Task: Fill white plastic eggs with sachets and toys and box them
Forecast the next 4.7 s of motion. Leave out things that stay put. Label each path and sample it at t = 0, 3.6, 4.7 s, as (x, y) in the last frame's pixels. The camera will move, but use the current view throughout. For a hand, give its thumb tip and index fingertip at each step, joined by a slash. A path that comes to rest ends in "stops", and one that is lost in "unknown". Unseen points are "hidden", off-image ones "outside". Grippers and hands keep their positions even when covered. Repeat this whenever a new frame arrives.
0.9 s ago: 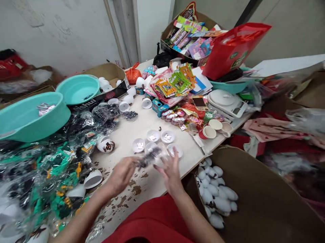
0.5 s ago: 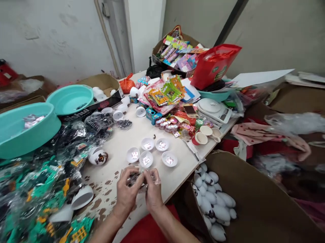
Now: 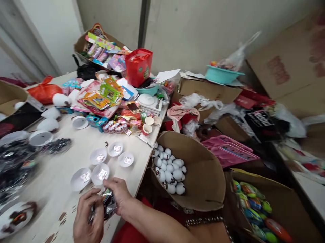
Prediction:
dark toy in clear bag: (104, 205) (108, 179) (95, 190)
white egg bottom half with sachet: (101, 174) (111, 186) (93, 203)
left hand: (102, 200)/(103, 199) (103, 174)/(105, 173) (54, 192)/(37, 192)
right hand: (103, 181)/(108, 185) (108, 191)/(109, 169) (93, 204)/(89, 188)

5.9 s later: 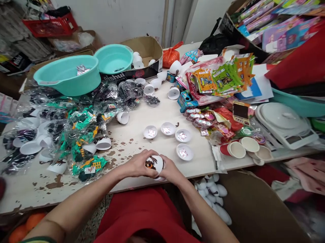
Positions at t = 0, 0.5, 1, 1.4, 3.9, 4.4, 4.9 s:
white egg bottom half with sachet: (160, 176) (169, 173) (171, 175) (177, 180) hidden hidden hidden
white egg top half with brown print: (154, 164) (156, 167) (156, 172) (160, 179) hidden hidden hidden
dark toy in clear bag: hidden hidden hidden hidden (160, 168) (154, 161) (152, 151)
left hand: (156, 175)/(159, 157) (160, 176)/(161, 159) (162, 176)/(161, 160) (166, 169)/(163, 166) (161, 158)/(156, 160) (159, 154)/(158, 154) (160, 134)/(158, 138)
right hand: (152, 176)/(154, 161) (163, 180)/(162, 160) (161, 181)/(163, 160) (169, 196)/(170, 164) (171, 159)/(166, 157) unknown

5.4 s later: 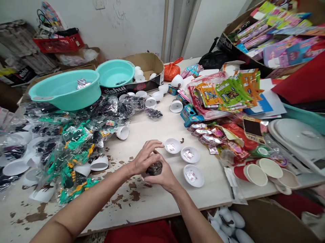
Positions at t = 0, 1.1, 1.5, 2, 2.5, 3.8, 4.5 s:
dark toy in clear bag: (154, 167) (169, 180) (168, 184) (170, 197) (178, 200) hidden hidden
white egg bottom half with sachet: hidden (163, 191) (165, 197) (167, 211) (186, 202) (190, 218) (188, 216)
white egg top half with brown print: (122, 133) (137, 167) (138, 163) (160, 194) (166, 196) (170, 211) (169, 210)
left hand: (162, 158)/(167, 149) (136, 154)/(136, 156) (145, 166)/(138, 157) (164, 202)/(165, 176) (174, 217)/(170, 182) (175, 234)/(178, 196) (178, 221)/(172, 189)
right hand: (146, 178)/(150, 152) (161, 191)/(167, 171) (159, 191)/(168, 177) (162, 211)/(164, 185) (172, 227)/(176, 180) (183, 233)/(175, 190) (181, 222)/(177, 191)

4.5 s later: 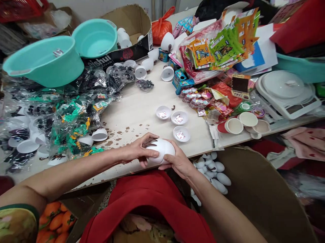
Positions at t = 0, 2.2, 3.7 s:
dark toy in clear bag: (145, 84) (154, 88) hidden
left hand: (160, 154)/(159, 139) (151, 92)/(153, 93) (195, 166)/(199, 164)
right hand: (162, 154)/(163, 140) (183, 147)/(188, 142) (185, 144)/(177, 147)

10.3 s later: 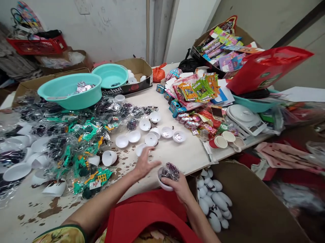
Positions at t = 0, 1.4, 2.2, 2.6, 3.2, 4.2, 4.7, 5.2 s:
white egg bottom half with sachet: (164, 182) (173, 189) (177, 180) (183, 178) (183, 181) (178, 169) (204, 188) hidden
plain white egg top half: (141, 150) (161, 176) (161, 173) (163, 172) (160, 174) (164, 165) (195, 178) hidden
left hand: (159, 163)/(158, 153) (165, 182)/(166, 167) (168, 182)/(170, 165) (168, 187)/(168, 160) (169, 170)/(160, 157) (170, 163)/(164, 156) (151, 138)/(145, 132) (131, 121)/(129, 120)
right hand: (162, 178)/(164, 166) (168, 184)/(164, 171) (174, 177)/(169, 162) (177, 189)/(175, 161) (172, 186)/(176, 162) (175, 171)/(177, 159) (204, 177)/(197, 173) unknown

